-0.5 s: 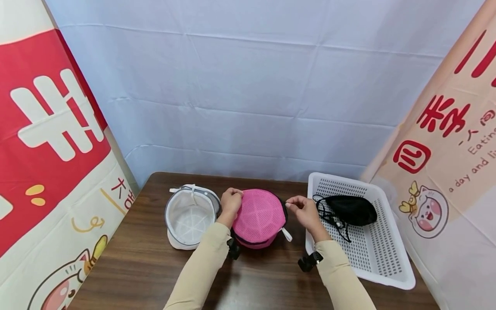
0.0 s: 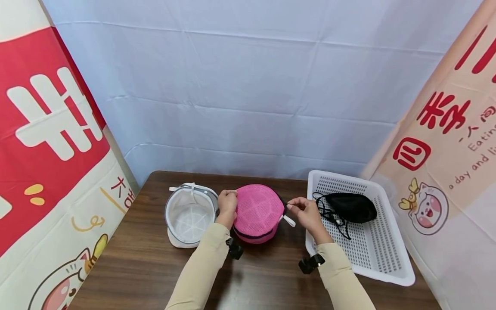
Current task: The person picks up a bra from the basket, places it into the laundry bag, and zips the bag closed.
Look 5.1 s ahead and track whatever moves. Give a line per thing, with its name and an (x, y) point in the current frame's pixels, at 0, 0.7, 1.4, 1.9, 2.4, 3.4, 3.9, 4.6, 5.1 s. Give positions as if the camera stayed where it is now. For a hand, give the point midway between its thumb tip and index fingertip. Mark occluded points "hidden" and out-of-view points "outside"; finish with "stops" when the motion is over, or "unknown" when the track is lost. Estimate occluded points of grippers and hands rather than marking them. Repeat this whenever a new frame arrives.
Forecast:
left hand: (242, 192) (240, 193) (242, 191) (245, 191) (247, 191) (246, 202) (239, 203) (221, 205) (212, 206)
right hand: (294, 206) (294, 209) (296, 205) (299, 204) (301, 203) (300, 208) (313, 205) (326, 199) (337, 196)

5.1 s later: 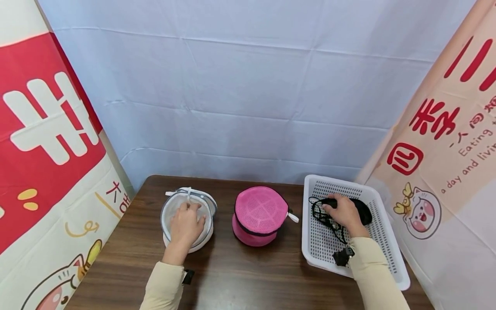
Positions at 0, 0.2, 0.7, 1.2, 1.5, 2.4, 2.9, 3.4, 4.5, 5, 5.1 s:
black bra: (349, 211) (349, 211) (349, 211) (349, 211) (349, 211) (344, 213) (344, 212) (348, 205) (347, 202) stops
left hand: (208, 210) (205, 210) (193, 210) (186, 210) (181, 210) (173, 213) (173, 217) (172, 219) stops
right hand: (333, 200) (338, 197) (346, 198) (360, 204) (371, 210) (364, 220) (365, 225) (369, 219) (369, 212) (373, 209) (373, 208)

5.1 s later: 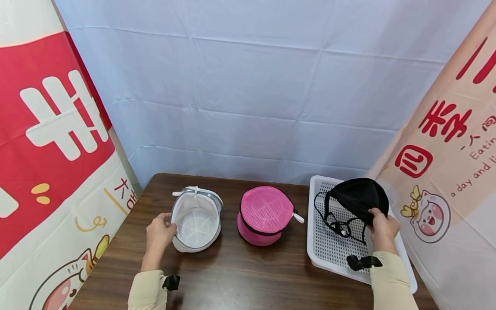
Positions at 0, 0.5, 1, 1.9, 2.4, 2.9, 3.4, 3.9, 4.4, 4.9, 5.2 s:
black bra: (359, 199) (356, 193) (349, 185) (334, 177) (321, 173) (303, 171) (288, 168) (270, 169) (254, 170) (237, 172) (227, 174)
right hand: (379, 210) (376, 203) (369, 193) (356, 185) (342, 180) (328, 179) (315, 175) (294, 175) (279, 177) (262, 177) (252, 178)

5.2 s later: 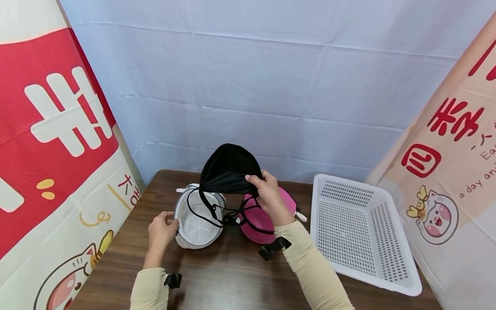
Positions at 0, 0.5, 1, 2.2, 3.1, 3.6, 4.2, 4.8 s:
black bra: (229, 172) (221, 175) (211, 177) (206, 181) (215, 189) (210, 195) (205, 204) (203, 205)
right hand: (255, 176) (247, 180) (236, 183) (230, 187) (241, 195) (235, 197) (228, 199) (228, 198)

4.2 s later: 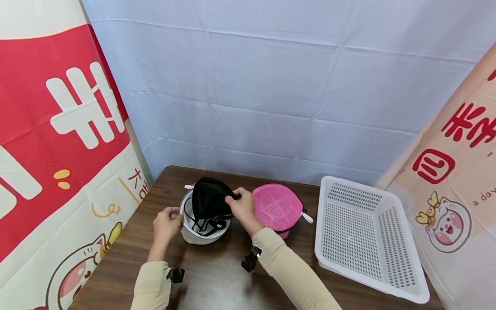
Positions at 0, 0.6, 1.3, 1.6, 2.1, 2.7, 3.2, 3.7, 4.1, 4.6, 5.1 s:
black bra: (212, 201) (210, 201) (203, 210) (203, 212) stops
right hand: (234, 196) (235, 196) (223, 201) (221, 205) (217, 210) (220, 212) (222, 207) (233, 218) (232, 218) (213, 218) (213, 225)

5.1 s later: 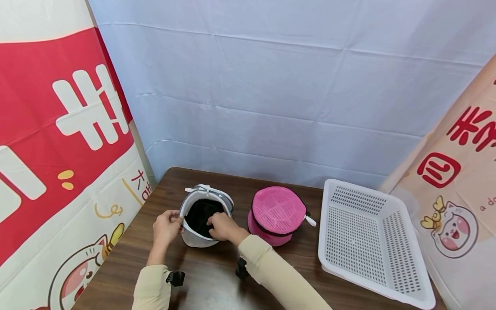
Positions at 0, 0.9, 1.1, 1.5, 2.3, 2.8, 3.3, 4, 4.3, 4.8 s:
left hand: (188, 215) (187, 216) (187, 216) (187, 216) (185, 216) (185, 216) (187, 217) (196, 212) (207, 214) (222, 217)
right hand: (215, 227) (216, 219) (220, 217) (227, 211) (232, 221) (234, 215) stops

